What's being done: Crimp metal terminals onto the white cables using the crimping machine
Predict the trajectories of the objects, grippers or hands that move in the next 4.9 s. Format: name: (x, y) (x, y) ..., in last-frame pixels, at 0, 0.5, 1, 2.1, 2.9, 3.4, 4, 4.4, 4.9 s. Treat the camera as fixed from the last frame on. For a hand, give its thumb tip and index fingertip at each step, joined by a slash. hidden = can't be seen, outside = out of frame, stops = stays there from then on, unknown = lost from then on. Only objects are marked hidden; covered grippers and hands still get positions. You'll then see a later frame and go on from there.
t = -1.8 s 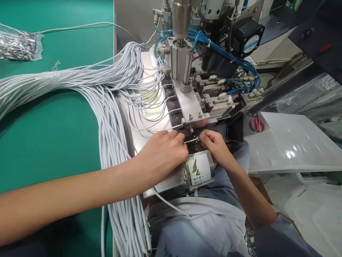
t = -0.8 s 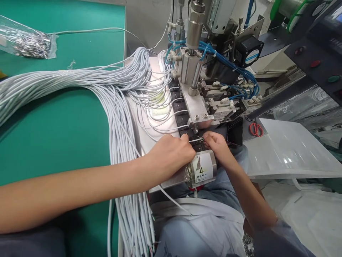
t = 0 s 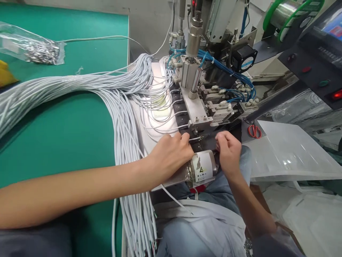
white cable: (193, 140) (171, 135) stops
small bunch of white cables: hidden hidden (150, 72) (154, 54) outside (185, 48) (206, 92) (206, 92) (201, 91)
left hand: (175, 144)/(178, 147) (161, 107)/(164, 108) (165, 88)/(156, 73) (155, 50)/(153, 51) unknown
right hand: (217, 135)/(215, 144) (195, 155)/(193, 162) (194, 157)/(193, 166) (195, 156)/(191, 164) (192, 155)/(190, 164) (194, 156)/(190, 163) (242, 97)/(232, 101) (236, 97)/(229, 101) (236, 89)/(224, 99)

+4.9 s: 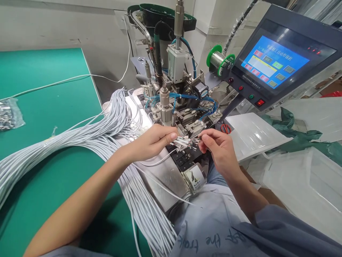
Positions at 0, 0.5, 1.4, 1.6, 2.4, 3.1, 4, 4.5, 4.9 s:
white cable: (175, 196) (175, 196) (175, 196) (175, 196) (175, 196) (175, 196) (175, 196) (182, 199) (175, 201)
small bunch of white cables: (183, 141) (185, 143) (186, 137) (187, 137) (185, 134) (185, 135) (128, 105) (131, 111) (126, 104)
left hand: (181, 136)/(167, 146) (182, 136)/(166, 146) (180, 133)/(170, 143) (182, 134)/(171, 144) (178, 130)/(170, 142) (179, 131)/(170, 143) (143, 100)/(124, 90) (142, 124)/(122, 105) (138, 117)/(130, 114)
right hand: (202, 136)/(198, 139) (200, 136)/(197, 134) (196, 135)/(193, 131) (198, 135)/(196, 131) (195, 136)/(193, 125) (183, 141)/(188, 123) (186, 179)/(179, 177) (191, 206)/(190, 204) (184, 209)/(187, 213)

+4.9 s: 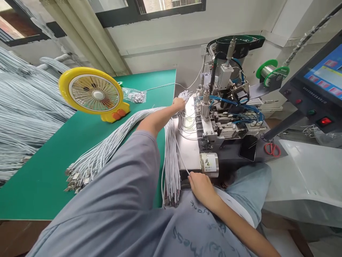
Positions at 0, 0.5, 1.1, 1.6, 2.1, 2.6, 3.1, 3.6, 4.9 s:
white cable: (188, 172) (213, 165) (214, 155) (216, 155) (215, 153) (214, 151) (215, 150) stops
left hand: (188, 108)/(184, 105) (209, 132)/(209, 128) (214, 154)/(217, 157) (215, 151)/(216, 154) (214, 150)/(216, 149) (208, 143)/(211, 149) (210, 146)/(213, 150) (206, 147)/(205, 150) (203, 147)/(210, 146)
right hand: (191, 176)/(191, 181) (214, 168)/(212, 167) (219, 150)/(217, 151) (215, 147)/(216, 151) (217, 145)/(214, 149) (215, 147)/(213, 150) (215, 145)/(213, 148) (218, 145)/(216, 144) (213, 142)/(214, 144)

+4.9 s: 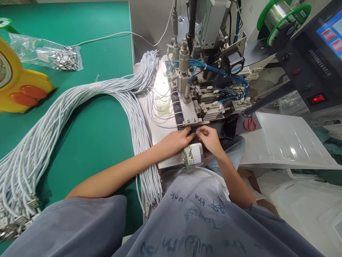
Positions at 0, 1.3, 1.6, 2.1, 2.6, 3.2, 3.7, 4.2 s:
white cable: (193, 134) (175, 127) stops
left hand: (184, 139)/(191, 135) (172, 133)/(175, 125) (170, 133)/(177, 123) (174, 134)/(177, 123) (176, 136)/(177, 124) (177, 135)/(175, 128) stops
right hand: (196, 132)/(196, 133) (221, 126)/(236, 118) (222, 125)/(236, 118) (231, 129)/(238, 122) (231, 129)/(238, 122) (229, 128)/(238, 122) (223, 124)/(239, 118) (227, 125)/(241, 120)

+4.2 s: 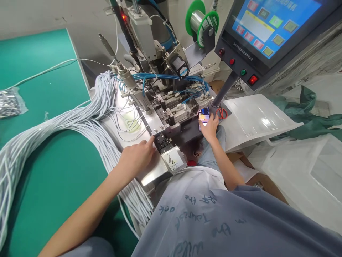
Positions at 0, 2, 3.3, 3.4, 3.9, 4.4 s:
white cable: hidden hidden (167, 144) (168, 146) (177, 148) (176, 148)
left hand: (153, 147)/(153, 140) (156, 156)/(168, 157) (163, 147)/(169, 150) (165, 149)/(170, 153) (169, 160)/(170, 160) (167, 158)/(169, 159)
right hand: (201, 121)/(212, 113) (137, 175)/(144, 184) (168, 143)/(167, 144) (170, 145)/(170, 147) (179, 149)/(178, 149) (178, 148)/(180, 150)

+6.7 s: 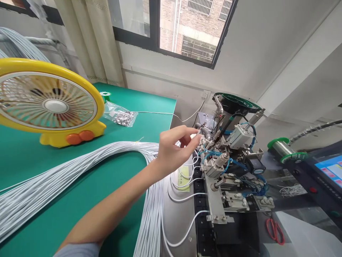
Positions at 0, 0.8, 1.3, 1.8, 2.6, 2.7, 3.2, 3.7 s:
white cable: hidden hidden hidden outside (243, 245) (241, 247) (237, 245) (234, 241)
white cable with metal terminal: (197, 136) (195, 131) (195, 132) (191, 123) hidden hidden hidden hidden
left hand: (200, 136)/(199, 138) (197, 133)/(199, 135) (196, 133)/(198, 135) (195, 115)/(195, 115) (239, 252)/(241, 253) (237, 252)/(238, 253) (238, 252)/(236, 253) (229, 240)/(229, 242)

